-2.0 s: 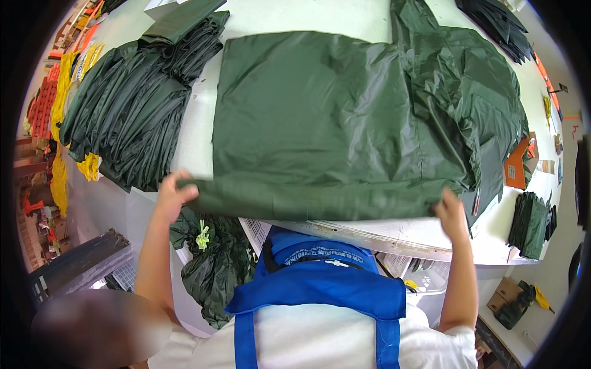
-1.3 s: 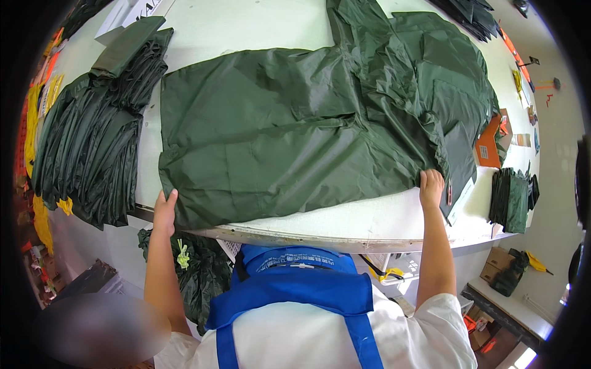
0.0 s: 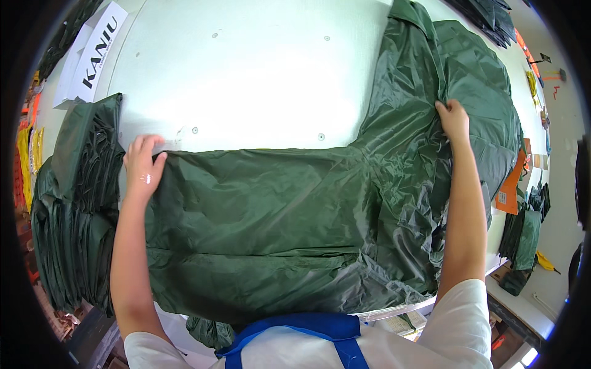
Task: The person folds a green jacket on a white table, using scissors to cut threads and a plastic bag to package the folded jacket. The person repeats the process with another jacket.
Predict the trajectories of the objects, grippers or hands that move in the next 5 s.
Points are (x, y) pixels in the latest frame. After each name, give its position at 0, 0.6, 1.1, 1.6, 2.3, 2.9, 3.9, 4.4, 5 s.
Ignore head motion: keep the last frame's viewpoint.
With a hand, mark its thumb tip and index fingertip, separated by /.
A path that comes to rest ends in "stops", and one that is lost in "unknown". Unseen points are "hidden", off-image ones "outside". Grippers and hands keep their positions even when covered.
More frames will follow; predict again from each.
green rain jacket: (309, 217) (317, 253) (312, 249) (313, 246) (266, 281) (291, 304) (289, 260) (272, 233) (257, 239)
left hand: (160, 154)/(157, 144) (364, 200)/(365, 164) (346, 147)/(332, 117) (335, 133)/(332, 114) (230, 321)/(222, 304) (323, 340)/(320, 350) (183, 246)/(177, 243) (143, 202)/(139, 193) (126, 192)/(134, 189)
right hand: (437, 102)/(445, 105) (282, 221)/(274, 199) (426, 236)/(426, 227) (402, 240)/(410, 216) (262, 314)/(261, 267) (331, 309)/(346, 309) (340, 254)/(361, 217) (400, 153)/(413, 135) (382, 151)/(384, 155)

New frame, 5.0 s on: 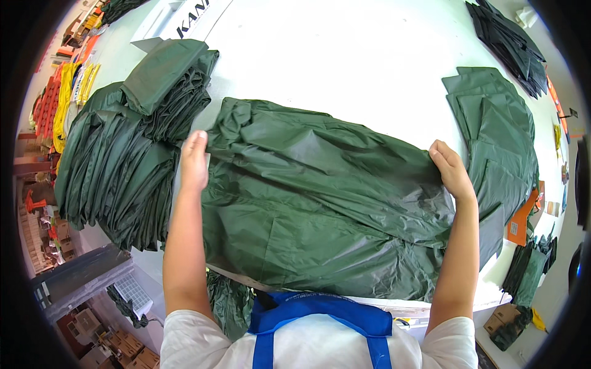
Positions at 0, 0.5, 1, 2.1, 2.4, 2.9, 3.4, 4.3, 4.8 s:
green rain jacket: (323, 198) (321, 198) (311, 196) (303, 251) (311, 260) (348, 261) (341, 255) (314, 249) (310, 260)
left hand: (201, 134)/(210, 133) (251, 125)/(242, 120) (209, 101)/(213, 109) (187, 212)/(187, 212) (214, 253)/(209, 238) (243, 237)/(234, 212) (254, 239)/(246, 214) (242, 234)/(236, 212) (225, 256)/(231, 217)
right hand: (429, 152)/(429, 156) (417, 145)/(421, 147) (417, 147)/(419, 150) (410, 292)/(411, 292) (375, 298)/(375, 299) (456, 260)/(455, 255) (466, 246)/(464, 243) (317, 255)/(332, 234) (292, 238)/(297, 213)

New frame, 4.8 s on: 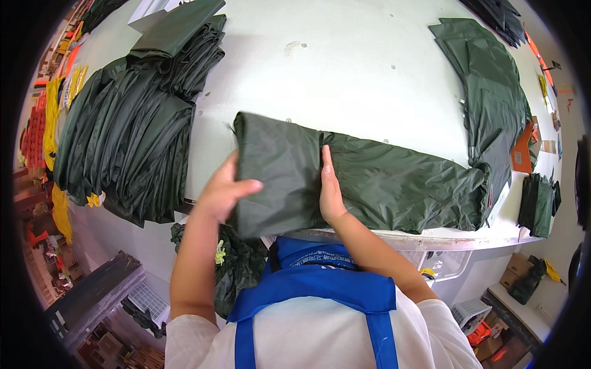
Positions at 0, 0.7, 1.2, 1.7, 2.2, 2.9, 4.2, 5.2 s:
green rain jacket: (351, 180) (417, 187) (396, 187) (375, 189) (388, 186) (336, 170) (449, 192) (441, 174)
folded green rain pants: (541, 207) (541, 207) (541, 207) (539, 208) (534, 212) (458, 175) (387, 175) hidden
left hand: (264, 185)/(262, 150) (383, 218)/(386, 185) (356, 203)/(368, 186) (338, 203)/(350, 184) (351, 199)/(364, 183) (357, 179)/(360, 169) (407, 208)/(425, 197) (360, 170)/(364, 156)
right hand: (326, 165)/(323, 146) (391, 168)/(398, 172) (525, 216)/(522, 221) (537, 229)/(531, 229) (534, 235)/(532, 236) (495, 221)/(492, 211) (488, 201)/(486, 190) (436, 233)/(447, 199)

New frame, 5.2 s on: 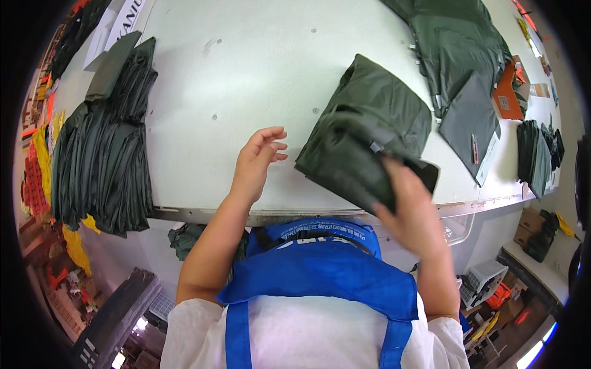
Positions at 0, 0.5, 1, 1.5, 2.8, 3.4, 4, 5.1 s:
green rain jacket: (368, 134) (380, 135) (380, 131) (359, 153) (466, 219) (467, 187) (466, 188) (404, 199)
green packaging bag with white label: (471, 127) (471, 127) (471, 127) (471, 127) (473, 119) (357, 111) (349, 111) (365, 100)
pink thread snips: (475, 149) (475, 149) (475, 149) (475, 149) (475, 149) (385, 159) (447, 158) (447, 158)
left hand: (279, 147)/(284, 132) (320, 181)/(339, 166) (360, 127)/(365, 112) (336, 142)/(332, 130) (432, 126)/(433, 129) (359, 155)/(359, 135) (418, 155)/(422, 134) (374, 177)/(372, 163)
right hand: (380, 205)/(384, 162) (395, 186)/(403, 169) (389, 140)/(408, 124) (397, 156)/(390, 148) (452, 229)/(472, 211) (453, 200)/(475, 181) (453, 198)/(474, 181) (392, 185)/(407, 145)

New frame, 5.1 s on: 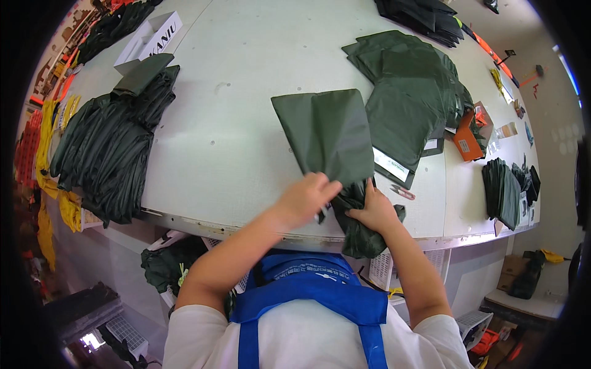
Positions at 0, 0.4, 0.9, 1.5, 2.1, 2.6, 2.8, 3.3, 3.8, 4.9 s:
green rain jacket: (362, 226) (360, 225) (370, 203) (354, 210) (320, 221) (331, 220) (332, 222) (304, 230) (305, 226) (277, 201)
green packaging bag with white label: (328, 138) (360, 131) (385, 135) (359, 142) (327, 159) (336, 158) (339, 160) (308, 173) (310, 167) (331, 198)
left hand: (331, 196)/(330, 187) (312, 188)/(312, 156) (328, 207)/(336, 190) (326, 217)/(330, 203) (316, 206)/(327, 202) (310, 204)/(326, 208) (314, 209)/(332, 213) (288, 205)/(303, 211) (293, 223)/(281, 192) (268, 158)/(263, 150)
right hand: (351, 213)/(365, 181) (358, 193)/(362, 176) (372, 167)/(375, 163) (359, 169)/(366, 159) (326, 176)/(330, 153) (325, 163)/(329, 139) (324, 171)/(330, 146) (287, 171)/(297, 149) (293, 175)/(302, 149) (305, 253)/(310, 246)

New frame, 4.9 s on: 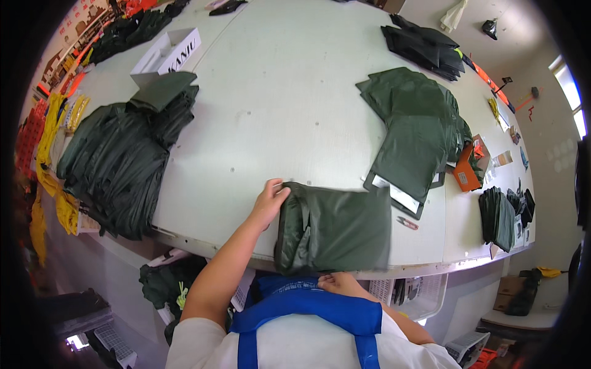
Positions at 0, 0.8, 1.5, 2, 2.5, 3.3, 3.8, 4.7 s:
green rain jacket: (294, 231) (313, 242) (319, 247) (322, 248) (319, 242) (315, 250) (310, 240) (322, 204)
green packaging bag with white label: (344, 229) (346, 261) (351, 263) (356, 265) (353, 258) (351, 252) (350, 235) (355, 224)
left hand: (286, 190)/(280, 182) (301, 227)/(301, 227) (311, 230)/(310, 226) (315, 236)/(313, 239) (310, 220)/(308, 212) (315, 212)/(313, 211) (291, 252)/(298, 246) (294, 240)/(291, 233)
right hand: (320, 279)/(323, 273) (327, 227)/(325, 204) (336, 240)/(330, 217) (342, 238)/(336, 216) (338, 220)/(331, 203) (328, 210)/(336, 193) (327, 247)/(331, 221) (309, 243)/(305, 228)

